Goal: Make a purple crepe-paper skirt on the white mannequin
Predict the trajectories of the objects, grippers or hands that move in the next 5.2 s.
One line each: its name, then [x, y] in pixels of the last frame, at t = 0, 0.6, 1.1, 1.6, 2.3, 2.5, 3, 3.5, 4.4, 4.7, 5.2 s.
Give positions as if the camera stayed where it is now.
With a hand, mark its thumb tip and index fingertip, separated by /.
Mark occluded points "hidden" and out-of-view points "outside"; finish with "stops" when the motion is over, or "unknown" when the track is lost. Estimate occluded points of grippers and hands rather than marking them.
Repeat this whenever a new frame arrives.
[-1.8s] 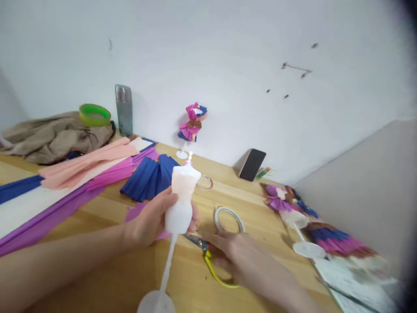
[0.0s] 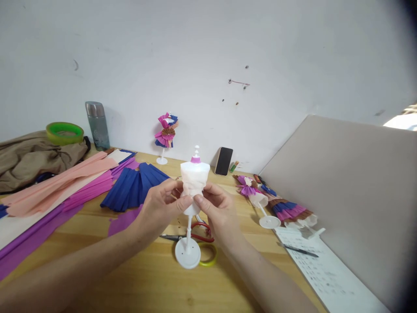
white mannequin with pale paper bodice: [192, 207] [192, 207] [187, 201] [190, 195] [186, 205] [186, 208] [186, 197] [181, 197] [166, 220] [161, 229] [156, 233]
left hand: [194, 194]/[194, 193] [192, 193]/[191, 201] [185, 188]/[188, 198] unknown
right hand: [195, 195]/[192, 188] [195, 194]/[194, 190] [193, 192]/[194, 189] [183, 199]/[189, 199] [190, 195]/[184, 189] [190, 193]/[184, 195] [202, 188]/[196, 182] [198, 186]/[197, 185] [196, 220]/[206, 225] [200, 205]/[205, 211] [195, 209]/[209, 213]

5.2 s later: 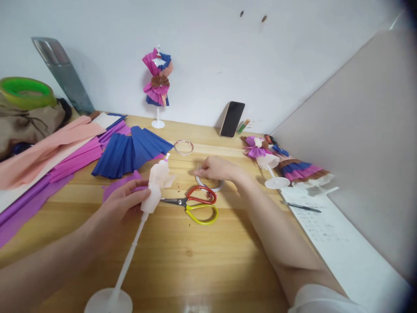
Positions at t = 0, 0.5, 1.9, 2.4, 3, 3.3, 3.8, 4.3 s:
white mannequin with pale paper bodice: [150, 201] [140, 207] stops
scissors with red and yellow handles: [190, 203] [190, 203] [190, 203] [190, 203] [190, 206] [191, 207] [214, 196] [212, 209]
thin white tape roll: [209, 180] [201, 162] [190, 174] [192, 176] [184, 152] [178, 150] [176, 150] [185, 156]
left hand: [155, 188]/[155, 183] [141, 193]/[141, 187] [179, 170]/[177, 170] [180, 178]/[178, 182] [176, 155]/[169, 159] [172, 151]/[166, 156] [172, 152]/[167, 157] [178, 163]/[172, 167]
right hand: [195, 174]/[210, 178] [201, 170]/[204, 173] [206, 179]/[202, 182] [201, 181]/[200, 183] unknown

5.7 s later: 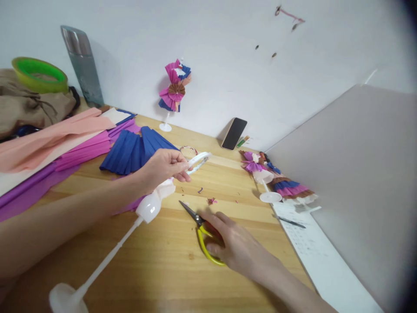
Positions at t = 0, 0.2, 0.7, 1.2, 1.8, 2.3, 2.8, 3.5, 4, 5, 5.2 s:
scissors with red and yellow handles: [201, 226] [200, 239] [202, 243] stops
thin white tape roll: [198, 163] [198, 163] [197, 163] [196, 170] [201, 174] [195, 178] stops
small piece of tape: hidden hidden hidden hidden hidden [181, 157] [180, 163] [170, 167] [158, 174] [154, 185] hidden
left hand: [188, 165]/[188, 169] [190, 166]/[189, 170] [189, 164]/[187, 169] [188, 172]/[183, 173] [173, 161]/[168, 164] [181, 164]/[176, 166] [177, 166]/[173, 171] [151, 189]/[146, 196] [153, 185]/[149, 194] [151, 193]/[143, 205] [151, 192]/[145, 204]
right hand: [214, 239]/[199, 215] [213, 245]/[201, 237] [195, 204]/[183, 202] [207, 173]/[197, 161] [217, 175]/[208, 170] [184, 168]/[181, 161] [182, 163]/[180, 172] [172, 167]/[174, 170] [160, 172]/[162, 173] [158, 185]/[158, 187] [159, 186]/[157, 190]

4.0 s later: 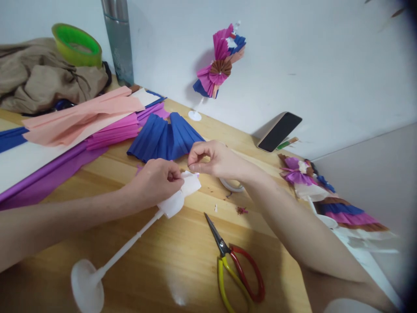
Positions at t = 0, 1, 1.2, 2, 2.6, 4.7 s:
small piece of tape: [188, 170] [181, 181] hidden hidden hidden hidden
left hand: [181, 182]/[175, 190] [176, 190]/[168, 201] [177, 189]/[170, 201] [170, 182]/[169, 186] [167, 191]/[165, 198] [173, 207]/[175, 202]
right hand: [191, 168]/[193, 170] [185, 182]/[185, 184] [186, 183]/[183, 186] [185, 178]/[184, 185] [183, 181]/[183, 191] [190, 194]/[190, 201]

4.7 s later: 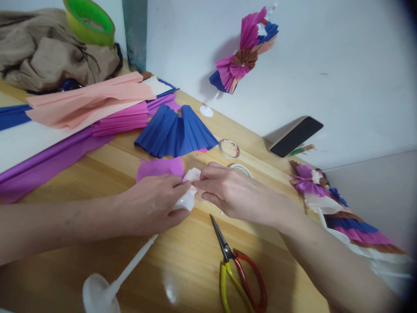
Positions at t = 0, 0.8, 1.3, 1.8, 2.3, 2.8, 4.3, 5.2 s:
left hand: [180, 205]/[182, 199] [179, 207]/[183, 199] [178, 207]/[181, 199] [178, 205]/[180, 200] [179, 206]/[183, 198] [179, 205]/[182, 198] [181, 207]/[191, 196] [180, 205]/[179, 201]
right hand: [199, 193]/[199, 200] [203, 186]/[193, 194] [208, 204]/[198, 190] [209, 195]/[211, 197] [200, 177]/[199, 184] [196, 175]/[195, 181] [201, 186]/[196, 194] [203, 181]/[190, 188]

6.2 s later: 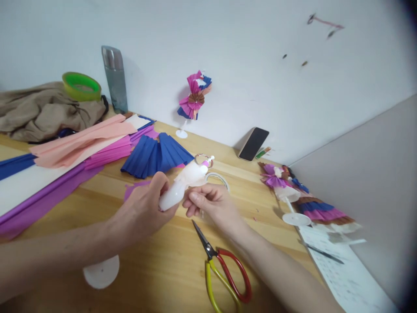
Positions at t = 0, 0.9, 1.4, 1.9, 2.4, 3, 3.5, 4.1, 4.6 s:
white mannequin with pale paper bodice: [171, 197] [201, 190] [211, 189] [213, 195] [214, 192] [213, 196] [215, 193] [216, 196] [219, 199]
left hand: [169, 199]/[163, 197] [192, 190]/[189, 181] [212, 174]/[211, 179] [223, 180]/[210, 178] [225, 179]/[210, 174] [224, 178]/[205, 179] [224, 178]/[213, 170] [232, 186]/[226, 190] [232, 183]/[223, 181]
right hand: [186, 194]/[186, 204] [215, 187]/[204, 178] [226, 182]/[215, 169] [221, 180]/[210, 175] [219, 171]/[208, 168] [219, 179]/[208, 181] [222, 178]/[213, 174] [226, 178]/[218, 173] [227, 179]/[219, 175]

